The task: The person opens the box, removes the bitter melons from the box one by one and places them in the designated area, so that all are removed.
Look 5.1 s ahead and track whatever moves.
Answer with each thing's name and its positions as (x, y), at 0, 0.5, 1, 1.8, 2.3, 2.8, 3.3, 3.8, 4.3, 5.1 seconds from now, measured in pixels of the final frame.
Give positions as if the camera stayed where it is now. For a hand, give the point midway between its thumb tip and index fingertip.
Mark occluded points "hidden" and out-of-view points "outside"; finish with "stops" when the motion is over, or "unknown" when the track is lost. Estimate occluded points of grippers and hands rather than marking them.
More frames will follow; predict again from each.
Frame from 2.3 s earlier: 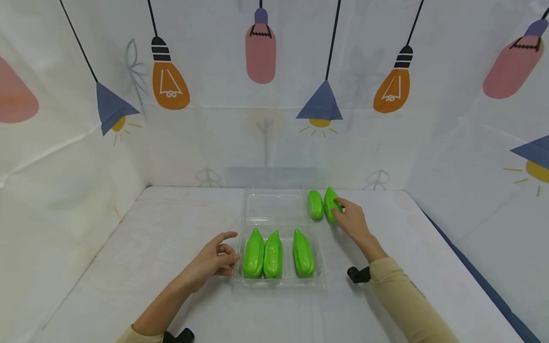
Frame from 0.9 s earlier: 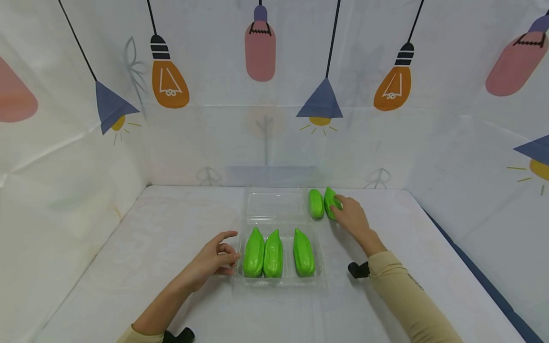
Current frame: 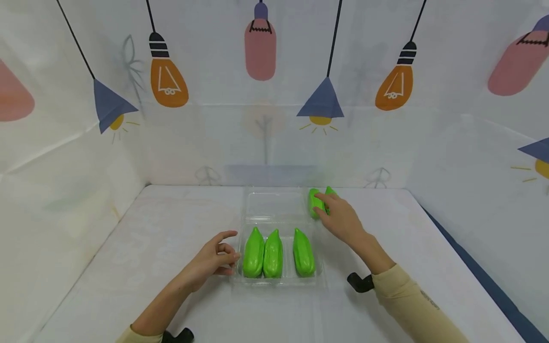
green bitter melon: (304, 253) (304, 253) (305, 255) (294, 257) (293, 254) (294, 244) (295, 233) (299, 227) (305, 218) (324, 202)
right hand: (316, 204) (298, 229) (294, 245) (289, 264) (290, 261) (295, 249) (295, 239) (299, 233) (305, 225) (327, 209)

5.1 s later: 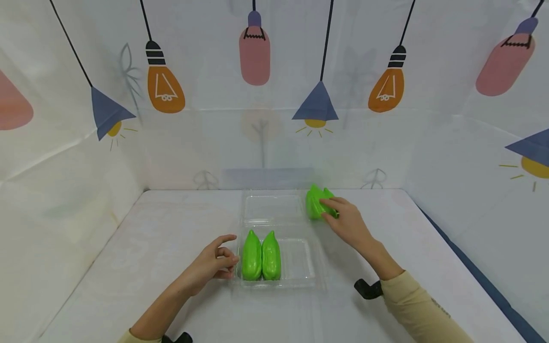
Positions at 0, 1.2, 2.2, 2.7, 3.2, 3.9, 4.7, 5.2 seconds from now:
green bitter melon: (320, 203) (346, 198) (345, 203) stops
right hand: (323, 209) (347, 204) (349, 207) (349, 208) (350, 207) (342, 202) (300, 218) (286, 231)

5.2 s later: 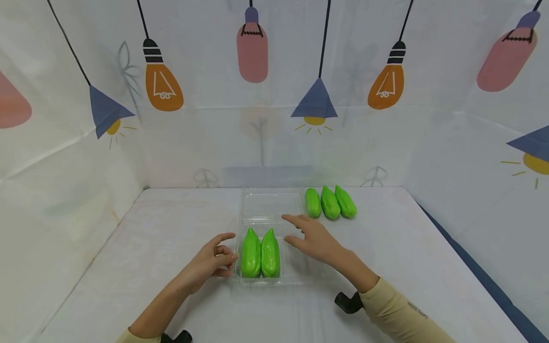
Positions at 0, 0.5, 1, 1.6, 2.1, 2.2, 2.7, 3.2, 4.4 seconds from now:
green bitter melon: (270, 253) (270, 253) (270, 253) (271, 254) (271, 255) (271, 254) (272, 253) (275, 250) (283, 236)
right hand: (284, 229) (275, 240) (269, 247) (263, 254) (263, 256) (263, 257) (266, 255) (273, 250) (282, 239)

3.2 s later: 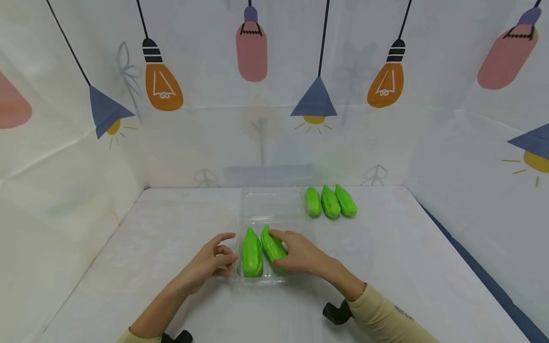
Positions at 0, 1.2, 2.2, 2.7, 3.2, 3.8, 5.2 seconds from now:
green bitter melon: (274, 250) (282, 235) (291, 224) (297, 217) (305, 209) (317, 201) (347, 195)
right hand: (273, 250) (281, 238) (291, 228) (298, 219) (306, 211) (321, 203) (353, 196)

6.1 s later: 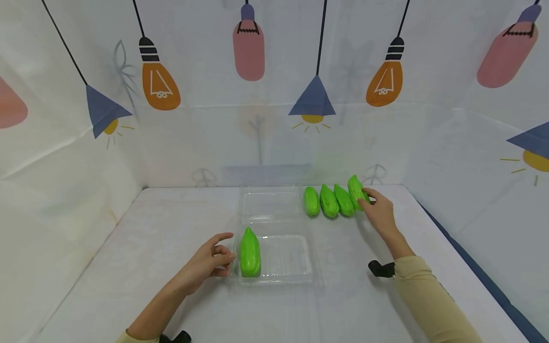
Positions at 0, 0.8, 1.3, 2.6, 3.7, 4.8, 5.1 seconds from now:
right hand: (366, 195) (367, 201) (365, 201) (362, 196) (311, 209) (270, 237) (260, 245)

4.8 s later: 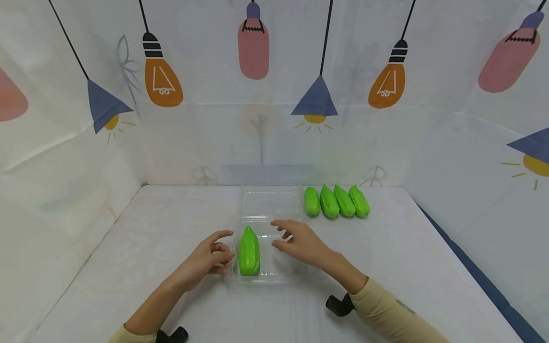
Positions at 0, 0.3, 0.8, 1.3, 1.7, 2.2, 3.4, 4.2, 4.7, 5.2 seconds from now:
green bitter melon: (249, 252) (249, 252) (249, 252) (247, 252) (246, 250) (246, 250) (270, 219) (299, 201) (317, 193) (334, 189)
right hand: (271, 236) (262, 244) (250, 253) (245, 255) (242, 254) (240, 254) (273, 224) (305, 204) (323, 196) (342, 192)

